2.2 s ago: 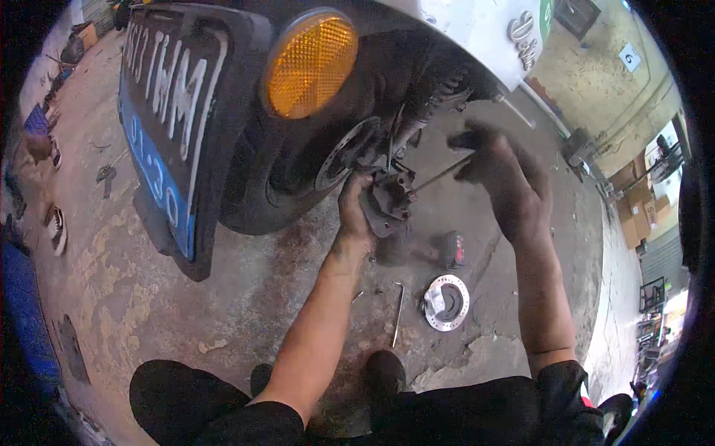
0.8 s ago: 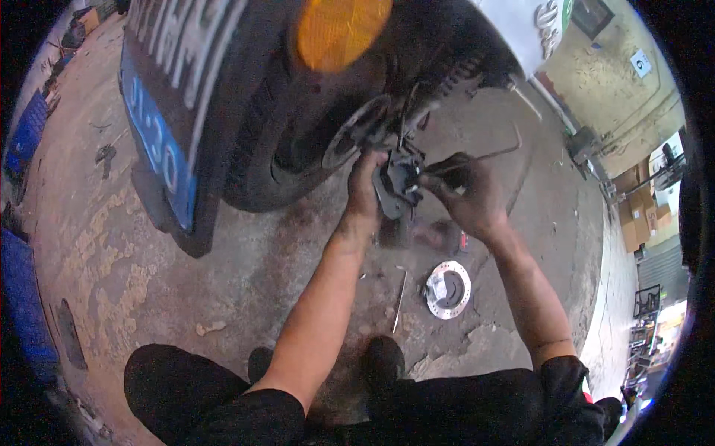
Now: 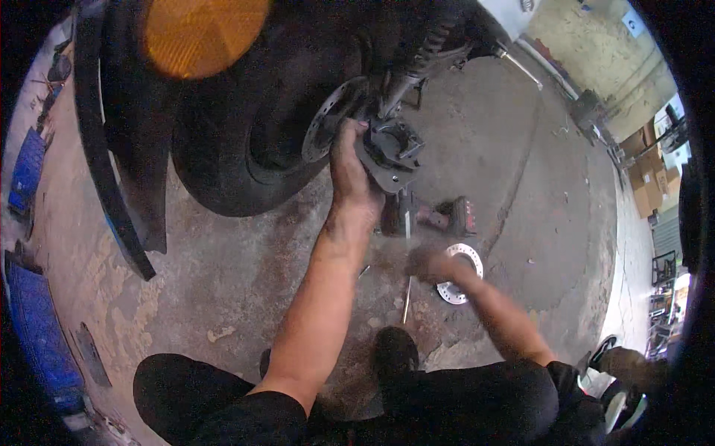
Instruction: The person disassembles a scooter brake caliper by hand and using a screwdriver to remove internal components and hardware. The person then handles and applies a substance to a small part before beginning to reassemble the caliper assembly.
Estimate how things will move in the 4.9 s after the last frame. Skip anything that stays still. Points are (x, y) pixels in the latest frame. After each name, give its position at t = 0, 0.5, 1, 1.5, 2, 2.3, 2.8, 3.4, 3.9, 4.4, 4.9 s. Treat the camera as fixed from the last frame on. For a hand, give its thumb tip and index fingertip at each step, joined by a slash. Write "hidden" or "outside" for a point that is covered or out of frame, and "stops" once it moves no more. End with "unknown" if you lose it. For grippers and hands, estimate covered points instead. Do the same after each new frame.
dark metal brake caliper: (391, 153) (401, 142) (419, 146) (409, 152) (410, 161) (415, 162) (394, 167) (386, 166) (393, 167) (369, 184) (372, 176)
long dark hex key: (408, 226) (383, 273) (385, 285) stops
yellow and black screwdriver: hidden hidden hidden (430, 284) (458, 251) (462, 246) (454, 241) (456, 263) (620, 257) (438, 232) (419, 228)
left hand: (349, 123)/(374, 123) (376, 109)/(381, 108) (406, 111)/(378, 111) (367, 117)/(389, 110) (398, 144)/(397, 143) (406, 153)/(404, 145) (391, 160)/(391, 155) (353, 145)/(376, 132) (357, 144)/(381, 129) (336, 169)/(365, 156) (346, 157)/(368, 149)
right hand: (403, 272)/(405, 264) (379, 285)/(380, 280) (321, 331)/(317, 312) (424, 315)/(438, 289) (463, 291)/(472, 256) (465, 281)/(471, 245) (471, 284)/(465, 236) (444, 287)/(449, 268) (588, 229)/(613, 205) (441, 242)/(429, 233) (429, 246)/(427, 237)

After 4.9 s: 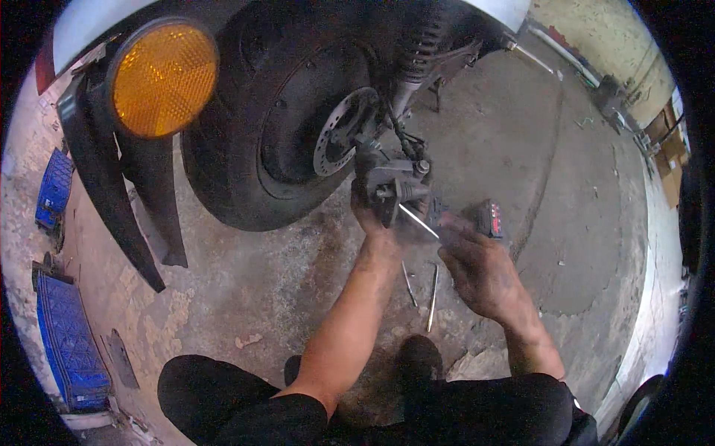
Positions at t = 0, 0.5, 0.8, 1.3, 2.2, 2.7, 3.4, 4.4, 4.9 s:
dark metal brake caliper: (391, 184) (386, 190) (389, 190) (398, 186) (408, 176) (428, 160) (425, 163) (412, 167) (409, 166)
yellow and black screwdriver: (439, 236) (443, 242) (473, 248) (432, 216) (465, 259) (552, 206) (550, 224) (430, 149) (441, 161)
worn dark rounded brake pad: hidden hidden hidden (365, 211) (332, 252) stops
left hand: (364, 165)/(386, 156) (361, 170)/(383, 155) (358, 191)/(378, 170) (361, 205)/(372, 196) (359, 162)/(398, 139) (385, 142)/(406, 135) (379, 141)/(404, 137) (403, 150)/(398, 134) (392, 146)/(390, 133)
right hand: (449, 256)/(447, 246) (450, 260)/(453, 256) (440, 257)/(443, 248) (407, 226)/(415, 210) (464, 250)/(456, 248) (585, 223)/(593, 197) (552, 224)/(567, 205) (419, 186)/(424, 155) (419, 189)/(429, 162)

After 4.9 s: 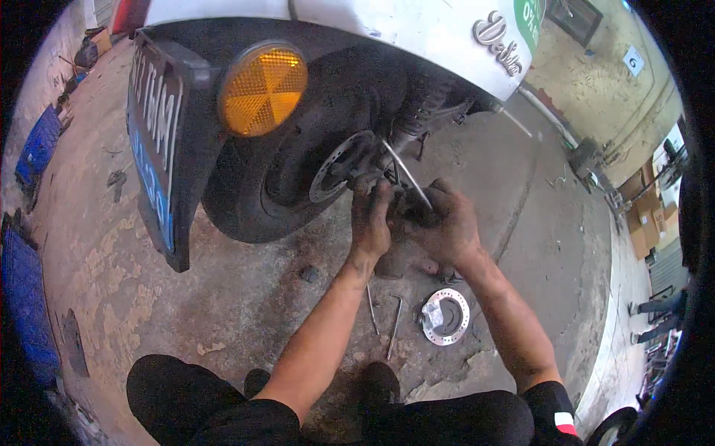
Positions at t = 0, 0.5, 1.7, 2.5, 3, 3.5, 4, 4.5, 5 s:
dark metal brake caliper: (400, 205) (400, 210) (385, 217) (391, 217) (394, 222) (382, 222) (388, 217) (388, 211) (378, 230)
yellow and black screwdriver: (428, 204) (434, 205) (438, 178) (481, 165) (457, 260) (442, 270) (438, 257) (414, 218) (466, 265)
left hand: (388, 186)/(386, 174) (382, 189)/(394, 187) (364, 205)/(383, 195) (373, 205)/(383, 190) (382, 218)/(376, 185) (350, 203)/(374, 193) (377, 213)/(396, 204) (391, 212)/(400, 202) (351, 198)/(370, 194)
right hand: (406, 225)/(418, 204) (418, 222)/(420, 206) (444, 178)/(459, 172) (457, 169)/(456, 164) (434, 256)/(435, 255) (442, 281)/(438, 272) (442, 275)/(441, 256) (451, 219)/(439, 210) (443, 289)/(448, 279)

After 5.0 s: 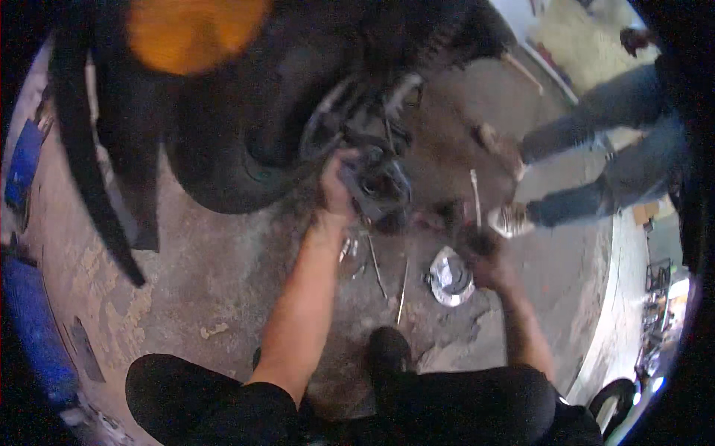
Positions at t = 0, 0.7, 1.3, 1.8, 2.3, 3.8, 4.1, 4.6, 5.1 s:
dark metal brake caliper: (378, 187) (369, 177) (381, 173) stops
yellow and black screwdriver: (479, 225) (369, 289) stops
small clear plastic bag: (440, 274) (434, 270) (415, 267) (410, 278) (396, 296) (415, 275) (403, 263) (378, 235) (416, 265)
left hand: (344, 153)/(365, 147) (315, 153)/(336, 146) (421, 248)/(415, 254) (416, 255)/(402, 263) (402, 269)/(389, 267) (421, 267)/(417, 265) (403, 245)/(398, 252) (370, 228)/(369, 229) (418, 248)/(414, 247)
right hand: (450, 249)/(455, 238) (429, 277)/(444, 262) (423, 279)/(416, 281) (410, 292)/(412, 295) (395, 311)/(402, 301) (418, 276)/(420, 279) (404, 276)/(400, 289) (407, 303)/(408, 298) (419, 277)/(410, 281)

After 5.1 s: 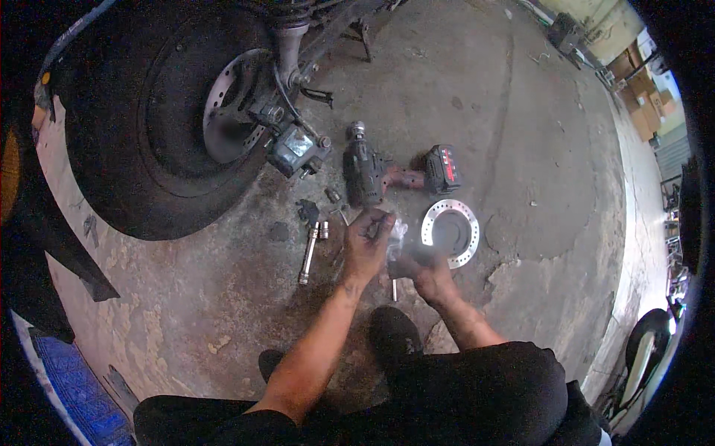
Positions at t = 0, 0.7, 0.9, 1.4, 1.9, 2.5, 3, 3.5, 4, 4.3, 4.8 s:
small clear plastic bag: (397, 237) (432, 246) (414, 228) (422, 230) (471, 230) (410, 260) (447, 249) (463, 254) (420, 246) (436, 239) (456, 240)
left hand: (394, 217)/(392, 215) (398, 240)/(410, 232) (386, 219)/(409, 197) (404, 217)/(395, 215) (397, 211)/(404, 229) (408, 262)/(406, 245) (386, 255)/(387, 232) (386, 246)/(392, 222) (392, 248)/(385, 230) (408, 253)/(399, 240) (401, 255)/(401, 242)
right hand: (401, 251)/(396, 255) (449, 244)/(448, 245) (445, 250)/(443, 250) (409, 252)/(411, 247) (430, 247)/(423, 245) (405, 272)/(412, 254) (402, 255)/(411, 243) (401, 261)/(407, 246) (410, 260)/(415, 247) (427, 243)/(434, 242) (444, 232)/(441, 231)

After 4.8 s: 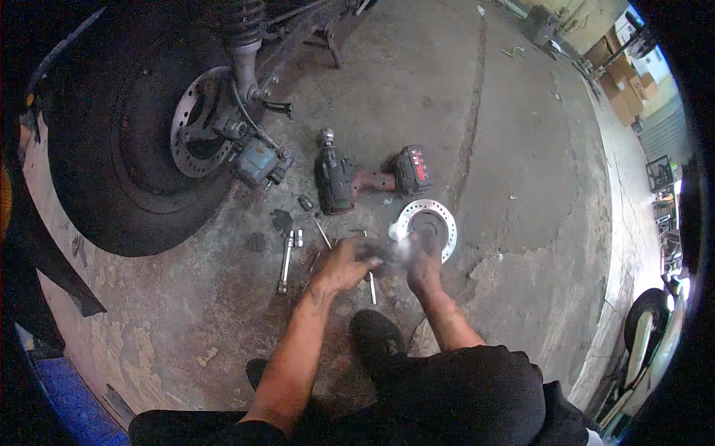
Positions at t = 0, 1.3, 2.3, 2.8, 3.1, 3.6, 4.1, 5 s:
dark metal brake caliper: (258, 164) (258, 164) (258, 164) (265, 159) (277, 175) (227, 102) (290, 52) (300, 87)
small clear plastic bag: (401, 242) (417, 233) (423, 303) stops
blue-backed brake pad: (370, 253) (391, 294) hidden hidden hidden (254, 277) stops
dark new brake pad: hidden hidden (365, 285) (350, 310) (370, 307) (407, 233) (299, 14) (305, 111)
left hand: (374, 258)/(374, 246) (398, 296)/(398, 285) (275, 261)/(260, 246) (241, 163)/(264, 149) (250, 166)/(269, 148) (189, 129)/(227, 81) (245, 72)/(286, 50) (291, 91)/(303, 72)
right hand: (416, 232)/(414, 232) (414, 243)/(415, 239) (357, 291)/(356, 280) (342, 320)/(338, 302) (358, 314)/(356, 301) (399, 230)/(397, 230) (385, 29)/outside (337, 139)/(323, 108)

